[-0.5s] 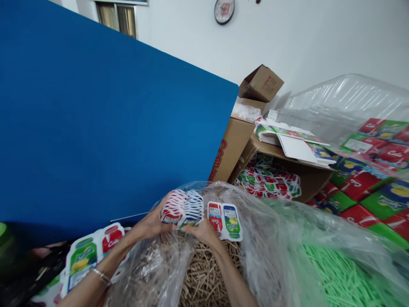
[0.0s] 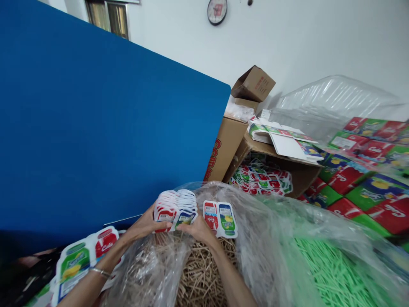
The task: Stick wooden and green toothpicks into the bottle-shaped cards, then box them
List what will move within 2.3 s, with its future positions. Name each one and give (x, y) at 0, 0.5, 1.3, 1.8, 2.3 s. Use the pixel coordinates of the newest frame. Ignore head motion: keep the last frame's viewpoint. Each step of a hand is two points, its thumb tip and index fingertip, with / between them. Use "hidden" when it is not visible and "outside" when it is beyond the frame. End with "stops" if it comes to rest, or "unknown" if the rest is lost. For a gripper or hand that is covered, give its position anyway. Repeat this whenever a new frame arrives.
stack of bottle-shaped cards: (175, 210) (217, 232) hidden hidden hidden
left hand: (172, 221)/(172, 197) (227, 236)/(220, 218) unknown
right hand: (177, 227)/(183, 200) (224, 262)/(236, 220) unknown

